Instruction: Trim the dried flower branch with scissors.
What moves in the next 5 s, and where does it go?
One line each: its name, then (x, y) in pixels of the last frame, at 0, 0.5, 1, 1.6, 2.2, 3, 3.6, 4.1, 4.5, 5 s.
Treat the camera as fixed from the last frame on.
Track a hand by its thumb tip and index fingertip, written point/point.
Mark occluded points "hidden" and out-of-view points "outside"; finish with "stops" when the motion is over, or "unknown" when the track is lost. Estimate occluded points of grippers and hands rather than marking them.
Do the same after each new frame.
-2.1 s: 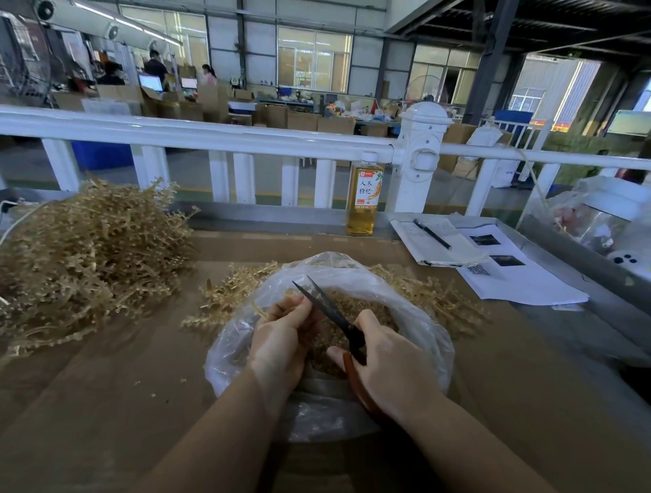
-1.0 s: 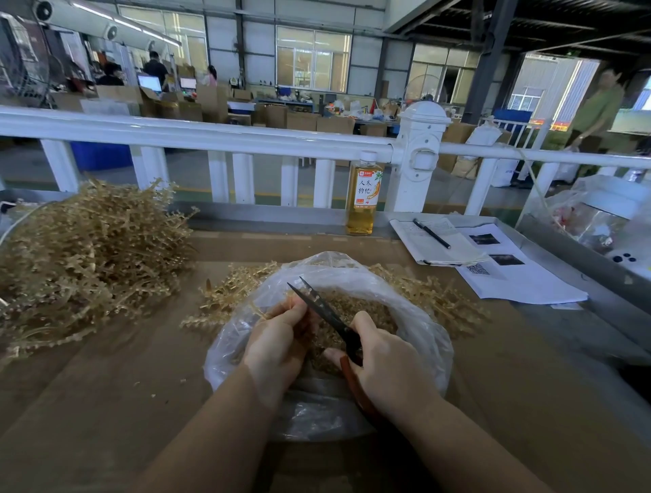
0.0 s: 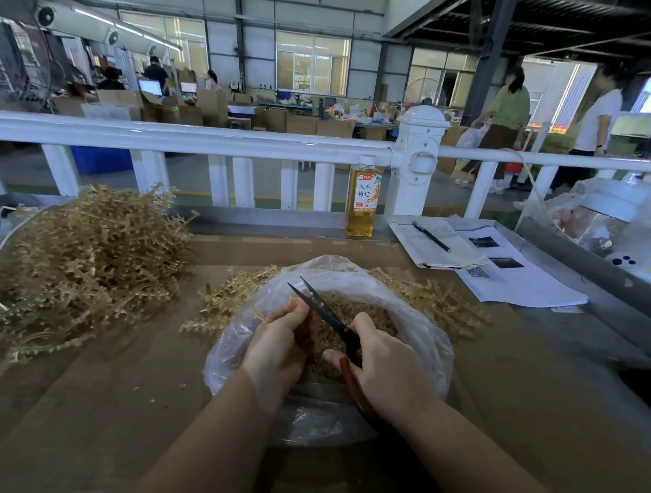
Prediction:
golden dried flower branch: (287, 308) (287, 307) (287, 307) (292, 308) (299, 303) (304, 295) (302, 293) stops
right hand: (323, 348)/(349, 338) (322, 347)/(348, 339) (321, 347)/(349, 339) (323, 347)/(350, 337) (330, 337)/(356, 332) (327, 340)/(353, 338) (324, 347)/(350, 340) (323, 347)/(349, 340) (326, 345)/(350, 339) (325, 351)/(351, 340)

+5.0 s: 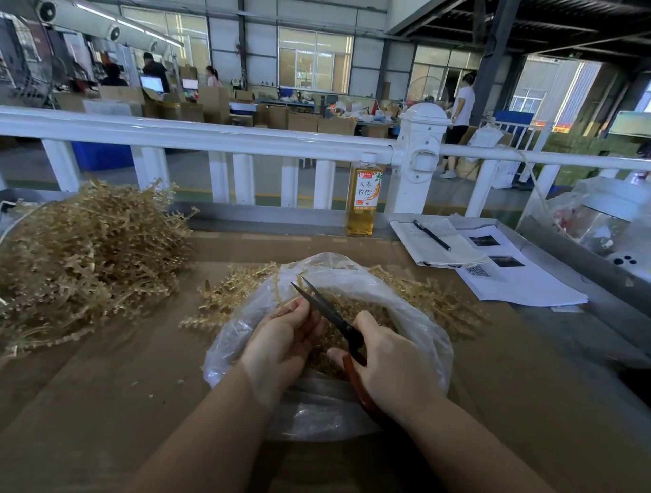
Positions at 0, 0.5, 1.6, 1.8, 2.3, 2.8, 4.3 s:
left hand: (313, 304)/(313, 298) (314, 306)/(316, 301) (294, 300)/(300, 284) (299, 295)/(302, 278) (292, 291)/(293, 285) (306, 293)/(312, 292) (304, 303)/(299, 290)
right hand: (324, 348)/(350, 337) (324, 343)/(348, 335) (340, 344)/(353, 329) (343, 347)/(356, 338) (345, 350)/(354, 339) (334, 340)/(353, 332) (329, 346)/(350, 334)

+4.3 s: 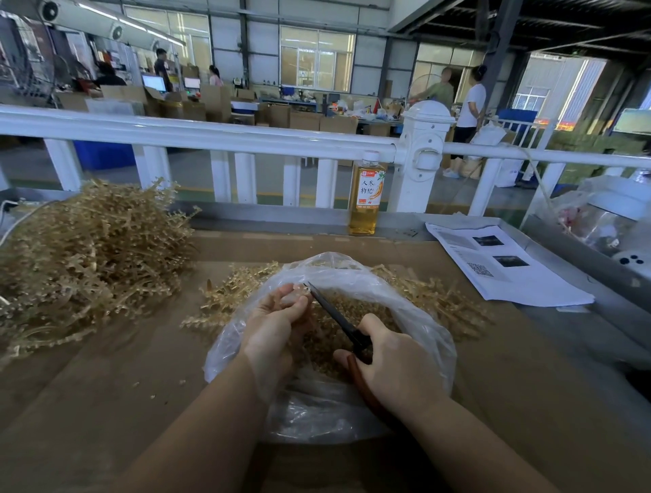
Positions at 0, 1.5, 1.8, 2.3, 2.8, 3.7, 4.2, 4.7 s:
red-handled scissors: (359, 342) (341, 331) (341, 331) (341, 329) (340, 330) (343, 329) (354, 333) (357, 331)
golden dried flower branch: (302, 291) (310, 307) (311, 307) (311, 308) (310, 307) (314, 307) stops
left hand: (306, 303)/(302, 289) (310, 302)/(318, 304) (312, 300)/(318, 307) (311, 302)/(321, 307) (312, 301)/(322, 306) (315, 301)/(323, 310) (309, 296)/(310, 302) (309, 299)/(312, 303)
right hand: (331, 346)/(353, 334) (316, 332)/(336, 316) (317, 330)/(339, 312) (316, 329)/(337, 309) (316, 328)/(337, 315) (315, 329)/(339, 323) (327, 332)/(351, 324) (331, 330)/(355, 328)

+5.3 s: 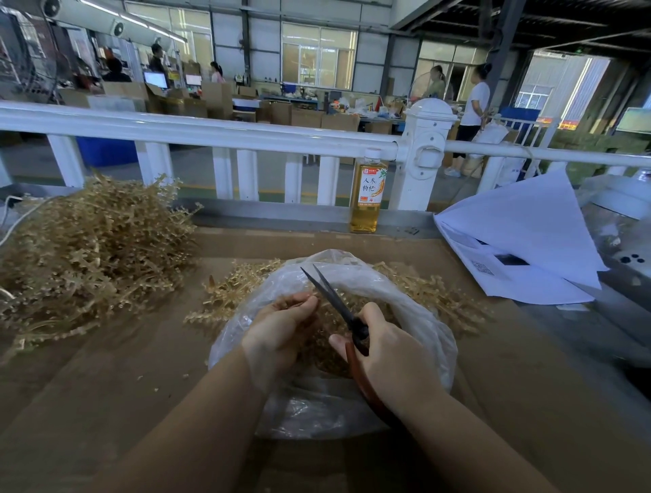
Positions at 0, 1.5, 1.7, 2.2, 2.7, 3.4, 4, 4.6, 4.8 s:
red-handled scissors: (359, 329) (347, 334) (346, 334) (355, 333) (365, 324) (355, 329) (351, 341) stops
golden dried flower branch: (319, 300) (312, 294) (311, 294) (312, 297) (316, 289) (320, 287) (317, 279) (318, 273) (317, 271)
left hand: (320, 303)/(315, 298) (315, 300)/(316, 297) (314, 299)/(317, 297) (319, 331)/(334, 302) (305, 296)/(314, 296) (311, 313)/(309, 287) (308, 310)/(300, 278) (310, 307)/(304, 277) (311, 310)/(306, 279)
right hand: (329, 331)/(355, 327) (332, 329)/(344, 301) (338, 325)/(343, 299) (328, 333)/(352, 320) (337, 325)/(361, 314) (327, 331)/(350, 314) (319, 352)/(346, 337) (320, 348)/(350, 334) (319, 345)/(349, 335)

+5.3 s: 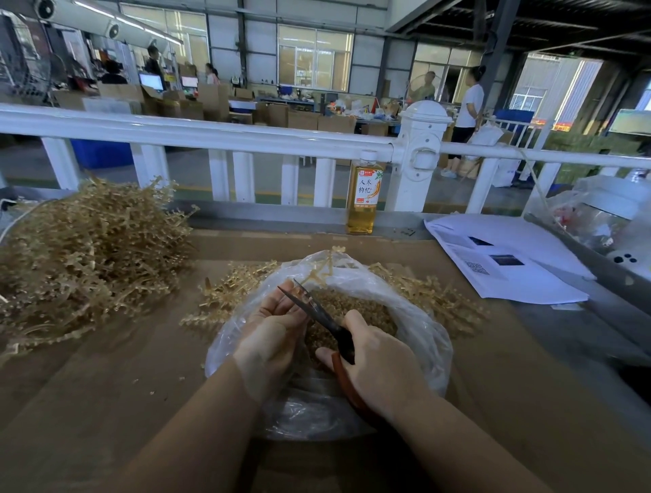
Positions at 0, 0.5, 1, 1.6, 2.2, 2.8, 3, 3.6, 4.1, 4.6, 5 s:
golden dried flower branch: (312, 275) (314, 279) (315, 285) (311, 289) (313, 290) (312, 291) (312, 291) (316, 293) (311, 300) stops
left hand: (306, 315)/(302, 281) (311, 313)/(306, 287) (304, 301)/(302, 285) (310, 306)/(296, 289) (310, 309)/(302, 299) (311, 309)/(301, 299) (312, 310)/(305, 298) (309, 302)/(314, 290) (307, 303)/(305, 302) (303, 301)/(306, 296) (308, 307)/(307, 304)

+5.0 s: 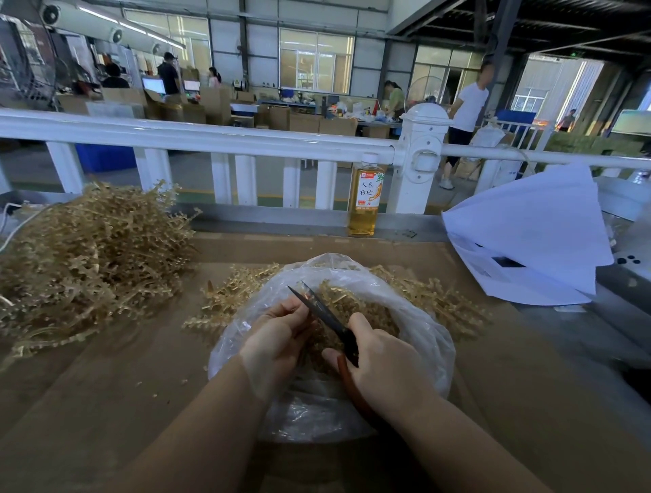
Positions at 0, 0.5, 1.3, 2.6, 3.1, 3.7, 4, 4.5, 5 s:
right hand: (321, 344)/(344, 332) (318, 340)/(339, 318) (320, 339)/(341, 323) (310, 341)/(333, 328) (325, 338)/(334, 323) (328, 330)/(335, 326) (331, 338)/(340, 328) (329, 337)/(343, 332) (328, 342)/(335, 325)

